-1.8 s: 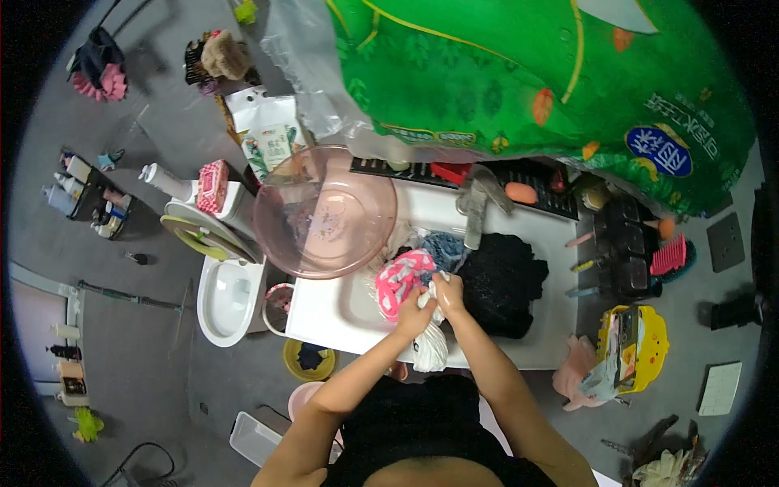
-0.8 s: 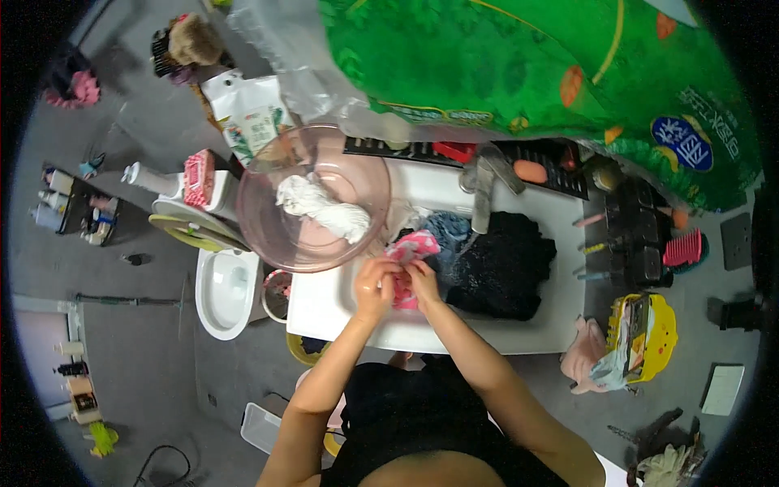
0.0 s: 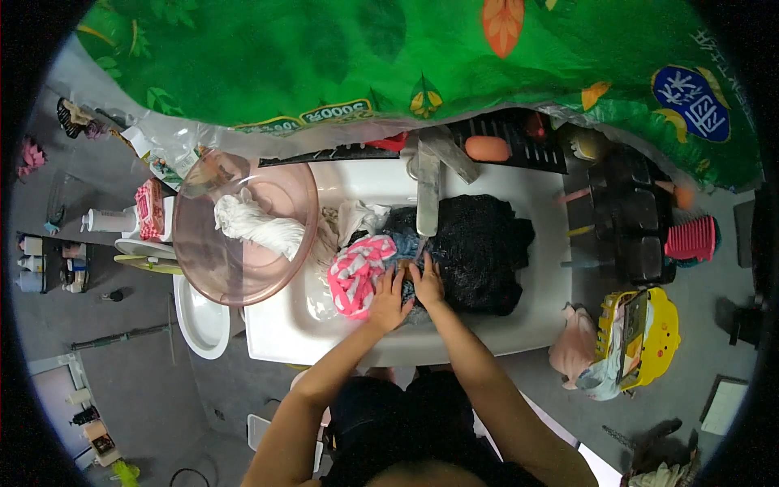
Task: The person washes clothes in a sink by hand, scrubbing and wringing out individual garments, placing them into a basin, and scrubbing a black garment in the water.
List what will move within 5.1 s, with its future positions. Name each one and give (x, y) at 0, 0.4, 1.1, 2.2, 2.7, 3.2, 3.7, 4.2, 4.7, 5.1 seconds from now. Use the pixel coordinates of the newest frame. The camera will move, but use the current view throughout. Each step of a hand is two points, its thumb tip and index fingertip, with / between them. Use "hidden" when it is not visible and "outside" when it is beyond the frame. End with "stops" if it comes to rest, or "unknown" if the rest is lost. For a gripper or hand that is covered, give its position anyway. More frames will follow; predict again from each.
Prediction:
blue denim shorts: (410, 265) (412, 269) (402, 304) (430, 272) (415, 282) (425, 287) (410, 281) (424, 296) (428, 278) (411, 274)
left hand: (412, 302)/(400, 270) (403, 286)/(401, 262) (396, 315)/(394, 294) (349, 253)/(340, 228) (406, 282)/(409, 254) (417, 280)/(419, 254) (402, 265)/(401, 260) (327, 268)/(322, 259) (379, 255)/(366, 243) (401, 289)/(403, 262)
right hand: (409, 264)/(426, 249) (430, 263)/(436, 257) (412, 293)/(426, 273) (500, 239)/(509, 217) (422, 283)/(432, 258) (430, 270)/(438, 260) (425, 295)/(439, 270) (504, 263)/(510, 235) (474, 265)/(478, 237) (416, 294)/(419, 267)

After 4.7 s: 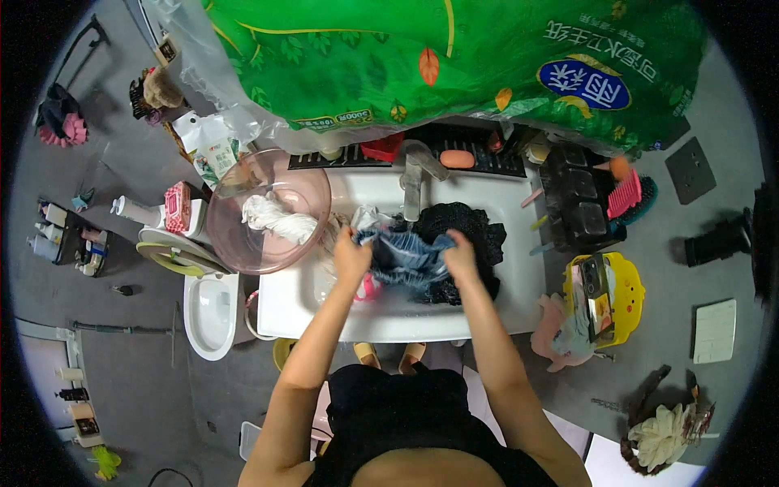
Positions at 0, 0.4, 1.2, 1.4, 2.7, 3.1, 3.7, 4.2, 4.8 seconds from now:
blue denim shorts: (405, 259) (395, 275) (402, 259) (416, 244) (398, 278) (395, 272) (401, 240) (390, 274) (380, 277)
left hand: (367, 241)/(357, 232) (388, 289)/(389, 266) (357, 232)/(354, 229) (357, 191)/(352, 176) (373, 271)/(374, 254) (402, 278)/(397, 253) (368, 244)/(378, 241) (373, 269)/(401, 296) (359, 258)/(388, 251)
right hand: (443, 251)/(446, 231) (401, 293)/(403, 270) (445, 242)/(445, 230) (483, 210)/(479, 189) (418, 268)/(418, 267) (415, 258)/(408, 263) (403, 251)/(418, 232) (422, 273)/(423, 254) (398, 285)/(388, 282)

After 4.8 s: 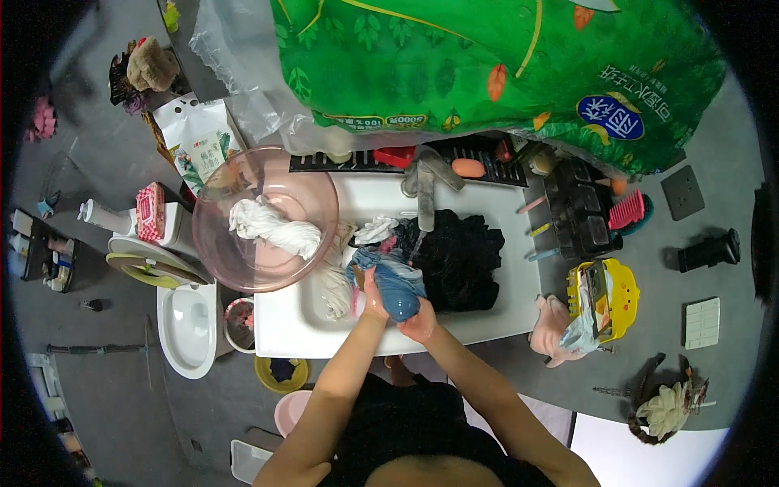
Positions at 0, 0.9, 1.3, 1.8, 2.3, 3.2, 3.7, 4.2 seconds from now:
blue denim shorts: (393, 284) (401, 274) (402, 280) (389, 309) (396, 323) (256, 246) (266, 251) (266, 251)
pink and white striped garment: (359, 301) (359, 301) (359, 301) (359, 301) (359, 301) (359, 301) (381, 282) (384, 280)
left hand: (371, 264)/(400, 257) (395, 260)/(410, 267) (393, 265)/(414, 264) (390, 282)/(413, 276) (394, 297)/(394, 288) (269, 247)/(233, 231) (343, 288)/(345, 273) (398, 286)/(391, 279)
right hand: (411, 292)/(400, 289) (404, 299)/(395, 301) (423, 275)/(392, 305) (427, 271)/(392, 265) (379, 281)/(382, 263) (320, 259)/(315, 247) (386, 275)/(398, 263) (425, 277)/(423, 275)

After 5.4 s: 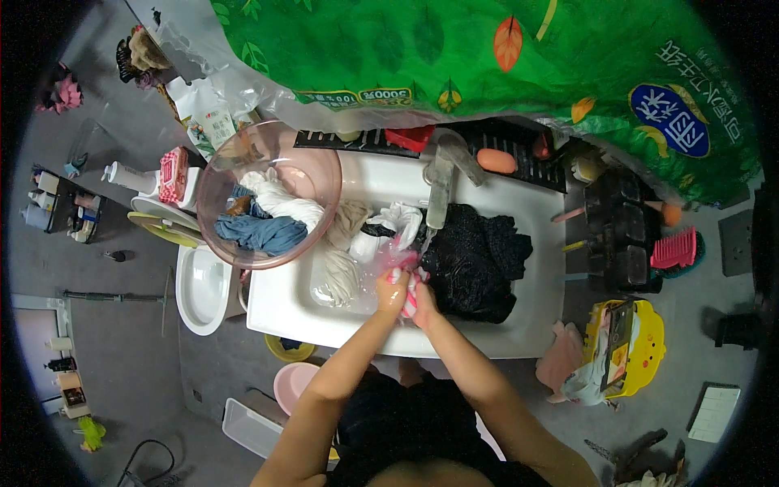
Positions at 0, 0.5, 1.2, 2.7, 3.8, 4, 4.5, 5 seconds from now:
pink and white striped garment: (404, 280) (400, 271) (415, 284) (397, 278) (404, 284) (420, 291) (398, 285) (376, 301)
left hand: (405, 271)/(405, 272) (383, 286)/(378, 260) (408, 283)/(414, 261) (393, 280)/(389, 269) (395, 267)/(400, 256) (423, 302)/(427, 288) (375, 262)/(389, 257) (388, 272)/(401, 275)
right hand: (412, 270)/(398, 270) (434, 261)/(436, 260) (429, 249)/(411, 254) (421, 271)/(405, 287) (428, 263)/(401, 266) (430, 260)/(408, 263) (402, 276)/(397, 273) (372, 309)/(371, 305)

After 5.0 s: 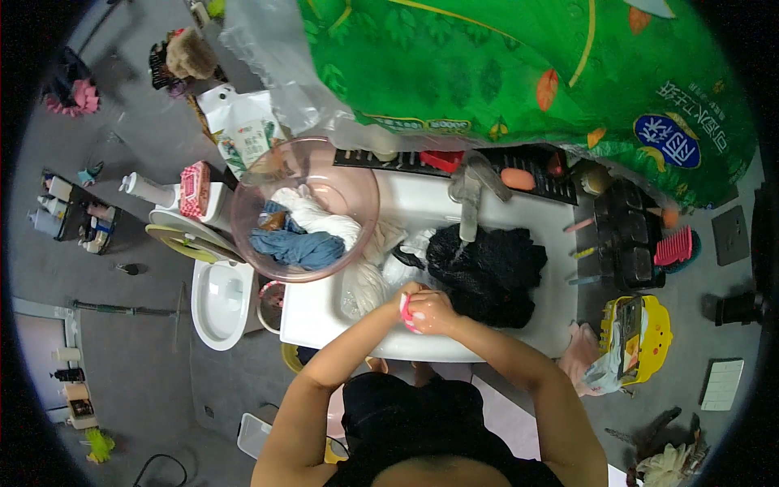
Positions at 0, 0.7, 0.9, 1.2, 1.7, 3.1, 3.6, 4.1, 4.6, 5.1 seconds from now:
pink and white striped garment: (410, 312) (301, 192) (322, 179) stops
black garment: (486, 276) (486, 276) (483, 277) (481, 281) (463, 294) (448, 291) (448, 291) (458, 297) (446, 297) (445, 298)
left hand: (419, 284)/(431, 287) (320, 220)/(325, 217) (335, 243)/(333, 233) (421, 279)/(432, 267) (423, 297)/(428, 280) (433, 301)/(439, 272) (437, 286)/(434, 271) (484, 306)/(479, 289) (432, 286)/(446, 263) (430, 281)/(427, 279)
right hand: (409, 319)/(410, 315) (382, 243)/(393, 231) (429, 264)/(439, 249) (437, 302)/(437, 288) (442, 316)/(448, 287) (439, 302)/(453, 274) (472, 280)/(476, 281) (484, 289)/(470, 285) (462, 300)/(475, 278) (455, 304)/(464, 285)

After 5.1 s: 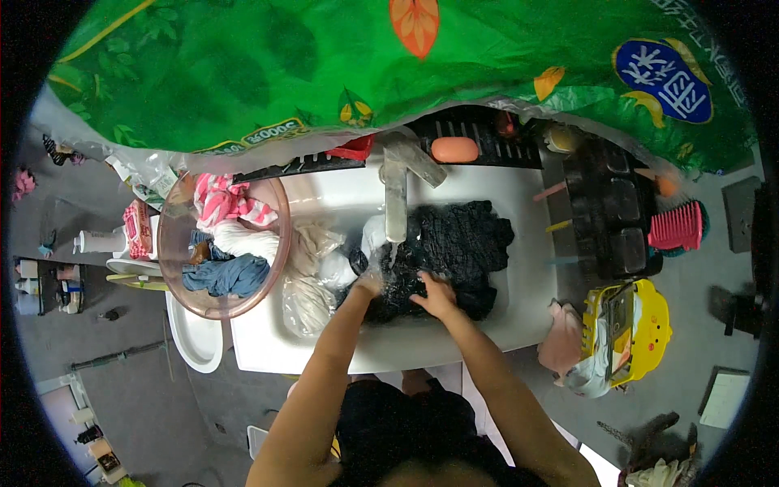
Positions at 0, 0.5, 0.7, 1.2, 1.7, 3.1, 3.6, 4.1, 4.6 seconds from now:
black garment: (416, 285) (406, 293) (412, 288) (424, 289) (391, 289) (407, 292) (409, 288) (396, 284) (406, 297)
left hand: (392, 272)/(390, 269) (340, 287)/(331, 261) (399, 289)/(399, 264) (378, 281)/(377, 266) (342, 314)/(341, 289) (354, 298)/(354, 283) (340, 282)/(334, 263) (374, 323)/(378, 298) (371, 280)/(382, 260)
right hand: (421, 297)/(429, 274) (475, 282)/(477, 276) (446, 288)/(453, 268) (483, 277)/(482, 271) (406, 284)/(419, 262) (472, 262)/(475, 265) (486, 265)/(502, 260) (386, 288)/(395, 266) (466, 272)/(463, 274)

